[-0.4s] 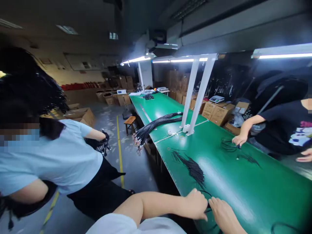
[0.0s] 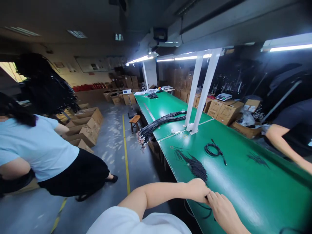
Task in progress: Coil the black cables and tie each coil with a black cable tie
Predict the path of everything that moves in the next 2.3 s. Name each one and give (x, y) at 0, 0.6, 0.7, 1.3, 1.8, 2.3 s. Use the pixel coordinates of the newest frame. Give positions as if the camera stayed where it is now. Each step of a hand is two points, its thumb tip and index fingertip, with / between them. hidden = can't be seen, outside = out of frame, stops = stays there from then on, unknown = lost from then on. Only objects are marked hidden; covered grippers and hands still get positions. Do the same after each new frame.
coiled black cable: (199, 207) (193, 221) (191, 210) (180, 139) stops
right hand: (216, 203)/(208, 202) (198, 206)/(197, 215) (195, 203)/(194, 209) (189, 207)/(185, 212) (181, 211)/(178, 212) (203, 218)/(214, 223)

